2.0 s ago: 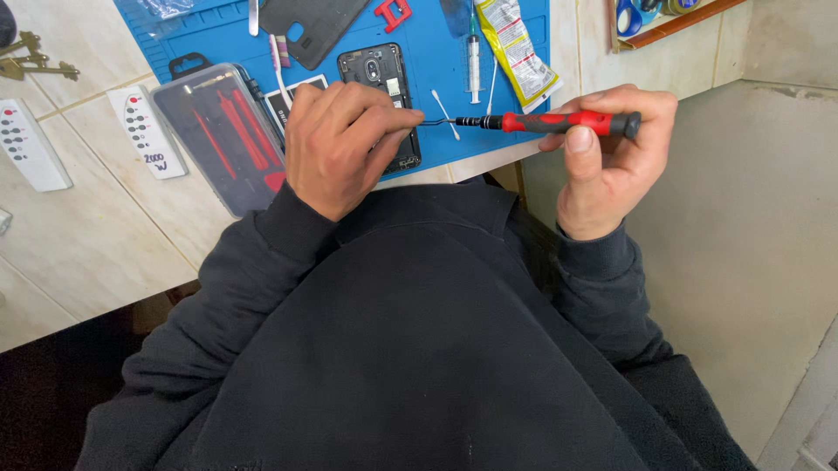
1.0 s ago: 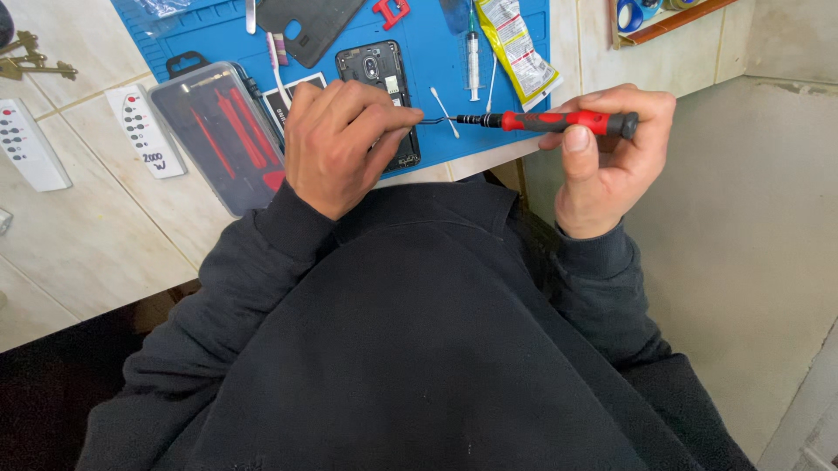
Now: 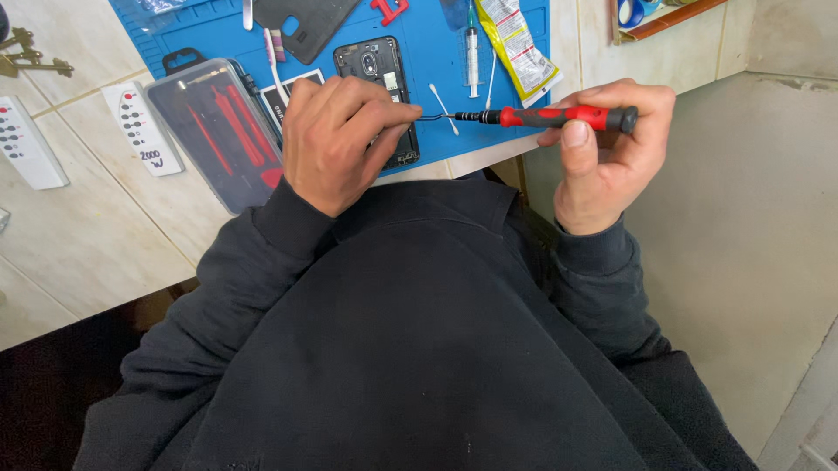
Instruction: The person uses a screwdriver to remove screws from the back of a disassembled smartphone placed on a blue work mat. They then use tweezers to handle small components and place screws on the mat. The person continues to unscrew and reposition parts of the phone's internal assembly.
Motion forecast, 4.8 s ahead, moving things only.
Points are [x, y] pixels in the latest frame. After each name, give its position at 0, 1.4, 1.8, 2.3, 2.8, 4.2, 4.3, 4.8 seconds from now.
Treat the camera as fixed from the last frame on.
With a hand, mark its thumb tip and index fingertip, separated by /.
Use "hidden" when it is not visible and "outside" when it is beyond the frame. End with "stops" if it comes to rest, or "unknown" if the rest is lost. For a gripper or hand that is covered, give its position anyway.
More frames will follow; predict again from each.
red and black precision screwdriver: [541, 118] [567, 110] [564, 110] [558, 109] [549, 107] [528, 115] [518, 116] [512, 121]
black curved tweezers: [419, 119] [384, 122] [388, 121] [393, 113] [395, 112] [379, 108] [371, 102] [363, 107]
left hand: [405, 110]/[413, 107] [431, 128]/[438, 114] [431, 123]/[436, 118] [419, 115]/[429, 120] [417, 115]/[429, 117] [406, 104]/[412, 110] [399, 95]/[407, 100] [392, 97]/[398, 104]
right hand: [579, 119]/[597, 98] [620, 103]/[626, 86] [616, 103]/[624, 87] [609, 103]/[619, 88] [602, 102]/[614, 83] [568, 128]/[598, 98] [555, 127]/[597, 115] [550, 139]/[569, 107]

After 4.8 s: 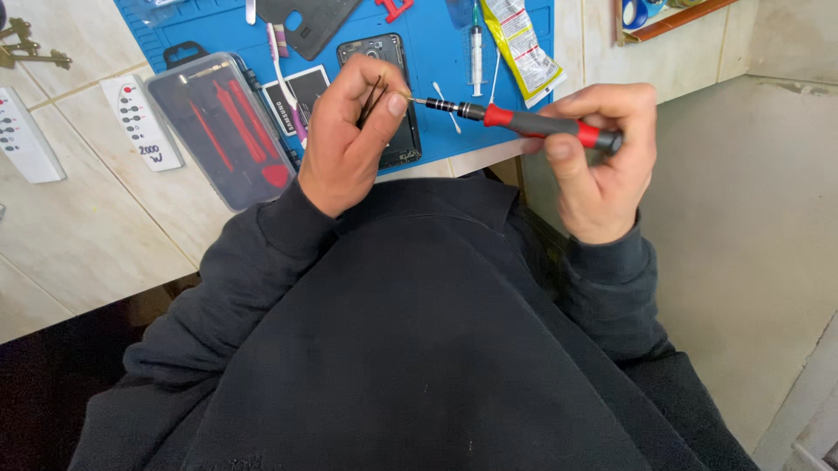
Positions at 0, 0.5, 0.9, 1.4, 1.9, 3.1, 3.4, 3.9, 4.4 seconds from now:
red and black precision screwdriver: [519, 122] [518, 123] [518, 123] [522, 123] [498, 94] [457, 178] [451, 179] [442, 176] [442, 178]
black curved tweezers: [369, 105] [354, 107] [355, 106] [334, 102] [312, 126] [359, 180] stops
left hand: [399, 95]/[404, 102] [393, 106]/[404, 91] [398, 102]/[404, 95] [389, 96]/[381, 71] [327, 121]/[326, 112] [344, 154]/[372, 155] [336, 150]/[365, 162] stops
right hand: [558, 140]/[576, 108] [551, 133]/[563, 119] [550, 131]/[563, 118] [564, 126]/[564, 117] [517, 123]/[540, 108] [478, 188]/[483, 184] [469, 188]/[474, 183] [464, 185]/[465, 183] [461, 186]/[464, 185]

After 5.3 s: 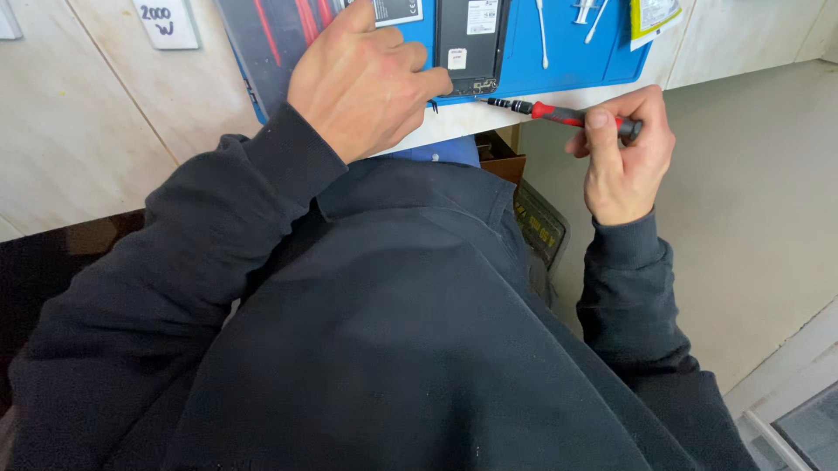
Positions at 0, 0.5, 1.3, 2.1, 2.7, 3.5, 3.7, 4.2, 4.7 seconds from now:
red and black precision screwdriver: [557, 114] [553, 111] [538, 104] [545, 120] [545, 124] [543, 131] stops
black curved tweezers: [431, 105] [431, 104] [410, 85] [414, 91] [413, 89] [405, 87] stops
left hand: [417, 69]/[407, 96] [418, 73]/[409, 98] [458, 95]/[453, 79] [448, 83]/[434, 88] [451, 87]/[427, 83] [454, 96]/[426, 94] [453, 93]/[427, 95] [453, 98]/[427, 94] [454, 103]/[427, 97]
right hand: [600, 105]/[601, 122] [594, 101]/[596, 119] [601, 91]/[569, 111] [576, 117]/[591, 120] [574, 126]/[592, 124] [580, 130]/[593, 127] [583, 129]/[595, 128] stops

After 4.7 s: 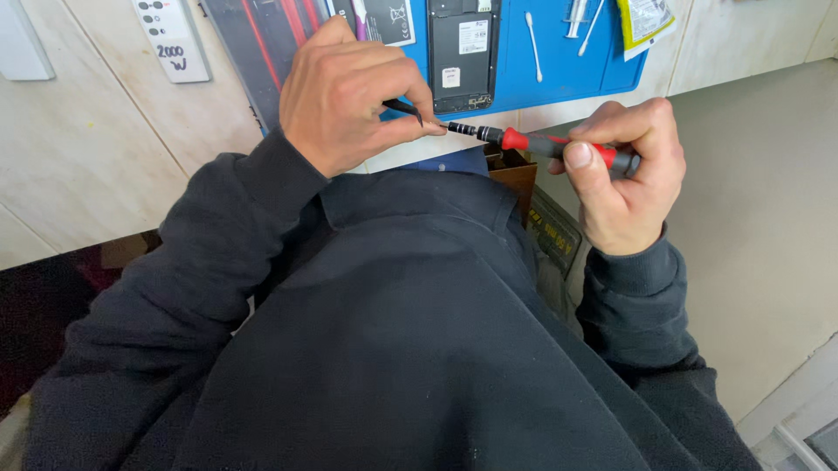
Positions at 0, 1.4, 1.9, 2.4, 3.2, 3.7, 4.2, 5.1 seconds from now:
red and black precision screwdriver: [536, 144] [536, 146] [527, 146] [526, 140] [543, 140] [534, 138] [529, 136] [659, 155]
black curved tweezers: [398, 105] [398, 104] [400, 105] [402, 106] [428, 127] [424, 128] [426, 128] [465, 146]
left hand: [449, 119]/[422, 115] [449, 116]/[421, 115] [446, 105]/[420, 110] [448, 116]/[415, 105] [426, 101]/[435, 104] [417, 95]/[450, 104] [416, 96]/[442, 108] [538, 147]/[534, 144]
right hand: [575, 142]/[590, 140] [575, 144]/[591, 143] [549, 150]/[565, 155] [552, 144]/[566, 137] [563, 152]/[565, 154] [556, 149]/[556, 151] [554, 145]/[553, 150] [727, 132]/[727, 130]

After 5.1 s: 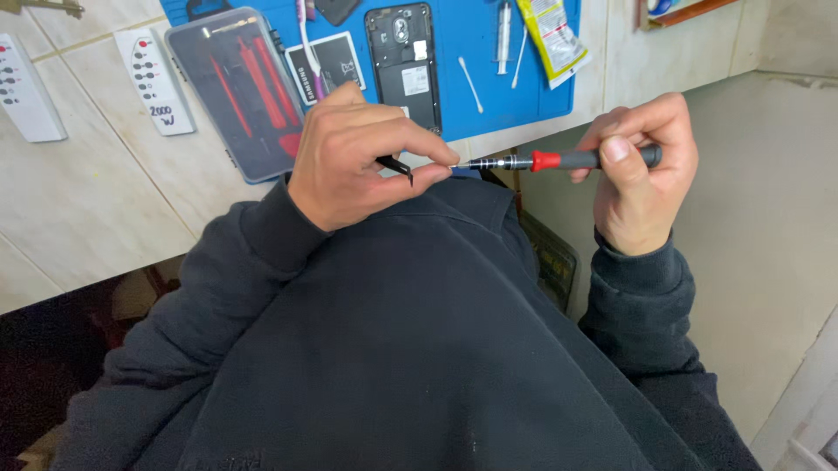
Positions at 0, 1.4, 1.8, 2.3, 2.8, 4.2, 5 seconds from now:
red and black precision screwdriver: [563, 160] [593, 139] [582, 144] [567, 137] [527, 149] [469, 155] [445, 158]
black curved tweezers: [392, 164] [412, 137] [404, 147] [398, 143] [410, 149] [402, 137] [404, 135]
left hand: [454, 160]/[449, 157] [470, 128]/[462, 130] [442, 120]/[452, 138] [432, 115]/[435, 138] [416, 128]/[412, 141] [376, 115]/[384, 129] [380, 120]/[382, 129]
right hand: [607, 134]/[615, 134] [663, 132]/[652, 124] [655, 132]/[648, 128] [631, 124]/[626, 124] [530, 156]/[556, 142] [487, 163]/[480, 167] [439, 171]/[441, 153]

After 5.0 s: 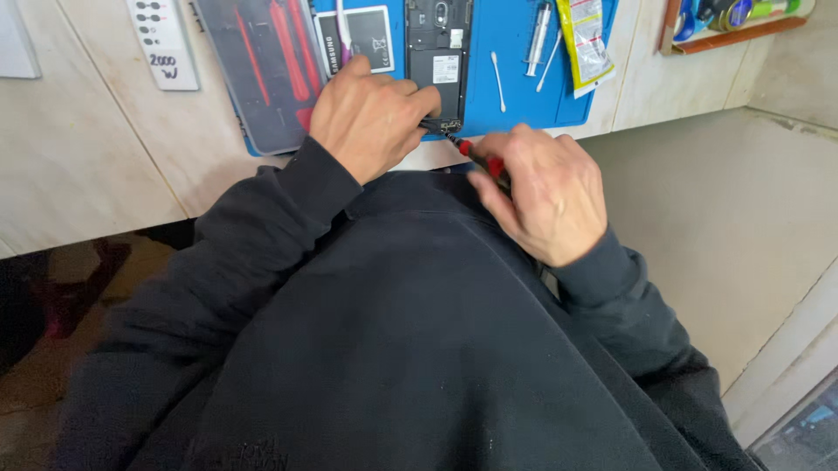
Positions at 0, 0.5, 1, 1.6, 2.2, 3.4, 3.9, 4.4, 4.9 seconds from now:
black curved tweezers: [429, 126] [388, 98] [377, 93] [383, 93] [384, 96] [365, 90] [367, 91] [356, 84] [351, 81]
left hand: [406, 106]/[408, 116] [419, 78]/[434, 56] [407, 64]/[422, 55] [410, 68]/[427, 62] [415, 70]/[427, 64] [410, 69]/[414, 65] [412, 73]/[417, 65] [402, 61]/[409, 62] [398, 64]/[404, 61]
right hand: [475, 170]/[480, 152] [478, 160]/[489, 170] [492, 188]/[495, 170] [477, 185]/[504, 186] [479, 172]/[506, 178] [485, 184]/[503, 187] [487, 193]/[501, 192] [487, 192]/[505, 191] [477, 184]/[508, 194]

